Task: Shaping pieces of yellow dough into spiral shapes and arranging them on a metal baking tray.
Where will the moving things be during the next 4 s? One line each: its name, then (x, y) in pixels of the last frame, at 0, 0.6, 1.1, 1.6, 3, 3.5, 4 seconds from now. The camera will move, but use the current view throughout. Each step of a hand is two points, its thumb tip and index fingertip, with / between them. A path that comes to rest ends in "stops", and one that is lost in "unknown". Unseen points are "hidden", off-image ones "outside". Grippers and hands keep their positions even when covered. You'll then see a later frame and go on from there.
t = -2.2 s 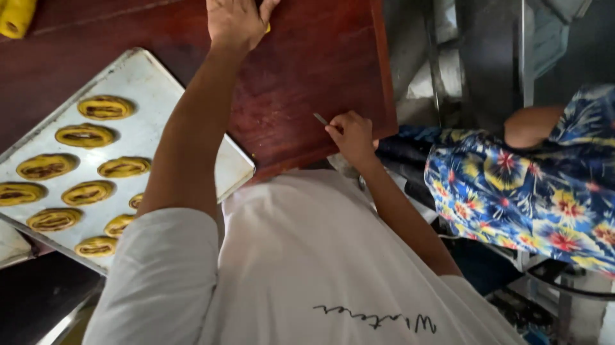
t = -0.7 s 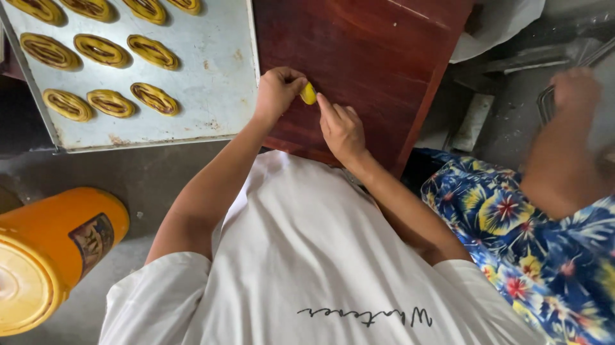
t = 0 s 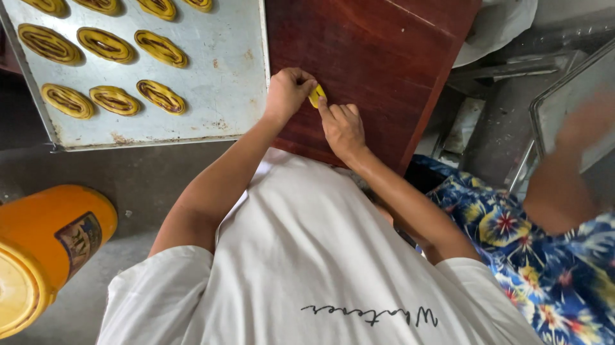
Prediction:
small metal blade: (320, 97) (327, 117) (343, 120) (359, 123) (359, 123) (359, 123) (380, 137)
yellow dough piece: (316, 96) (317, 98) (316, 99) (273, 89) (208, 51) stops
yellow dough piece: hidden hidden hidden hidden outside (328, 75) (367, 37)
left hand: (313, 81)/(310, 80) (316, 84)/(312, 79) (315, 90)/(311, 90) (263, 82)/(254, 69) (207, 95)/(194, 62) (338, 118)/(329, 78) (379, 27)/(363, 30)
right hand: (325, 114)/(319, 99) (343, 135)/(331, 120) (335, 106)/(333, 93) (287, 96)/(282, 84) outside (373, 114)/(379, 104) (388, 147)/(395, 146)

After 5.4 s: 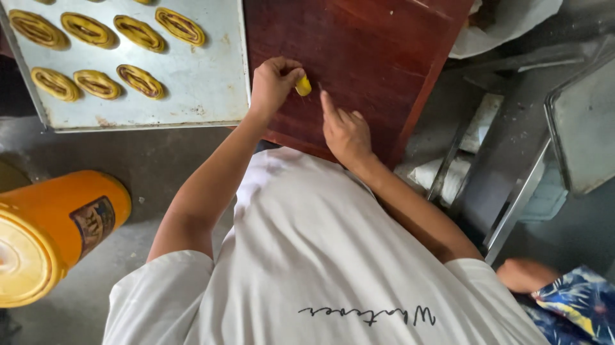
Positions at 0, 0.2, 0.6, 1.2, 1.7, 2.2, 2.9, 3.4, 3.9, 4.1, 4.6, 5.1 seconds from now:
small metal blade: (320, 88) (309, 85) (305, 85) (331, 109) (341, 110) stops
yellow dough piece: (181, 26) (181, 26) (181, 26) (181, 26) (181, 26) (181, 26) (181, 26) (181, 26) (181, 26) (181, 26) (183, 41) (188, 39)
yellow dough piece: (302, 84) (303, 84) (302, 84) (306, 93) (266, 90) (211, 95) (191, 79) (195, 74) (184, 87) (194, 90) stops
left hand: (301, 70)/(297, 65) (300, 69)/(298, 67) (298, 69)/(296, 68) (311, 88)/(304, 68) (255, 86)/(255, 81) (189, 88)/(184, 78) (209, 118)/(198, 79) (178, 70)/(183, 52) (165, 79)/(167, 73) (166, 69)/(165, 63) (154, 23)/(152, 16) outside
right hand: (328, 117)/(325, 92) (319, 111)/(311, 88) (313, 113)/(304, 90) (341, 133)/(333, 111) (276, 93)/(269, 78) (223, 98)/(218, 86) (207, 93)/(206, 80) (269, 81)/(267, 72) (192, 95)/(194, 88) (200, 86)/(204, 79) (193, 47)/(196, 42) outside

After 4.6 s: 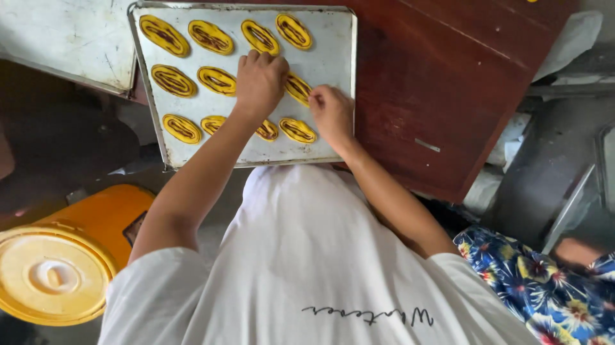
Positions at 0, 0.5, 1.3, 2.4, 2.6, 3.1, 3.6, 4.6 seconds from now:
small metal blade: (428, 145) (428, 145) (428, 145) (428, 145) (428, 145) (436, 149) (444, 151) (441, 138)
yellow dough piece: hidden hidden hidden outside (448, 43) (432, 95) (427, 103) (417, 119)
yellow dough spiral: (294, 31) (304, 43) (293, 34) stops
yellow dough spiral: (267, 88) (267, 88) (266, 93) (255, 80) stops
left hand: (285, 77)/(284, 72) (293, 28)/(292, 23) (252, 87)/(248, 76) (248, 141)/(243, 124) (284, 136)/(282, 118) (443, 129)/(451, 92) unknown
right hand: (314, 97)/(318, 93) (314, 52)/(318, 44) (270, 112)/(271, 103) outside (453, 50)/(464, 30) (443, 161)/(452, 154) (446, 166)/(452, 161) (438, 159)/(444, 140)

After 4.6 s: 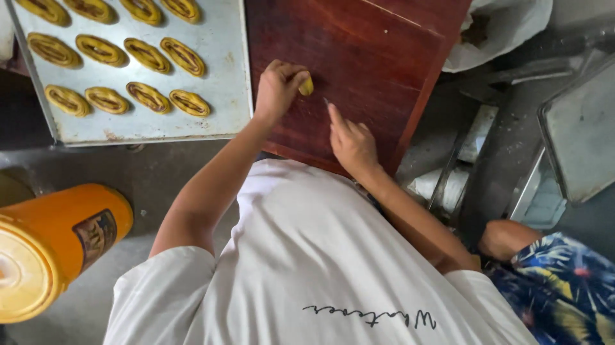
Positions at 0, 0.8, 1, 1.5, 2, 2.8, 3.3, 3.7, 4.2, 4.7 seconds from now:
small metal blade: (328, 103) (310, 88) (310, 92) (326, 134) (317, 133) (301, 129) (301, 129) (301, 129) (301, 129) (329, 154)
yellow dough piece: (306, 85) (308, 87) (309, 87) (311, 88) (263, 90) (232, 24) (220, 18) (210, 26) stops
yellow dough piece: hidden hidden hidden hidden hidden hidden hidden outside (273, 61) (284, 81)
left hand: (305, 75)/(303, 69) (303, 72)/(301, 70) (304, 73)/(301, 69) (312, 101)/(310, 81) (247, 91)/(244, 81) outside (221, 56)/(221, 10) (167, 84)/(151, 52) (291, 105)/(279, 64) unknown
right hand: (333, 128)/(333, 106) (313, 110)/(308, 91) (313, 111)/(307, 92) (328, 134)/(333, 112) (265, 95)/(259, 81) (217, 27)/(222, 19) outside outside (316, 101)/(322, 91) (332, 166)/(339, 167)

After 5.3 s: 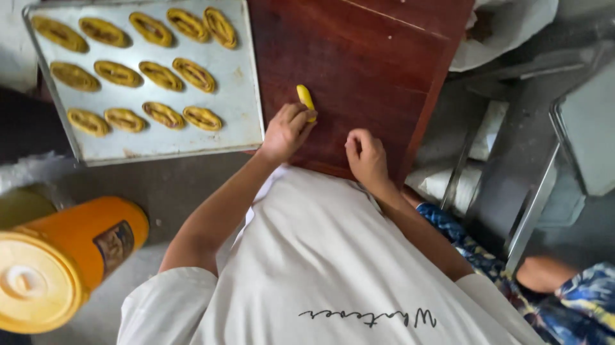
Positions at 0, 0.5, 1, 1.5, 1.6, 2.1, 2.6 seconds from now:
small metal blade: (321, 123) (304, 99) (296, 93) (302, 119) (312, 130) (305, 140) (297, 151)
yellow dough piece: (306, 100) (298, 93) (296, 92) (296, 98) (297, 99) (279, 104) (213, 100)
left hand: (314, 121)/(313, 111) (295, 82)/(293, 77) (293, 80)/(291, 77) (295, 84)/(291, 75) (301, 95)/(296, 72) (270, 98)/(273, 95) (204, 92)/(197, 74)
right hand: (347, 140)/(349, 135) (315, 120)/(308, 101) (305, 114)/(298, 96) (320, 142)/(310, 123) (324, 148)/(317, 129) (289, 107)/(285, 96) (224, 106)/(222, 92)

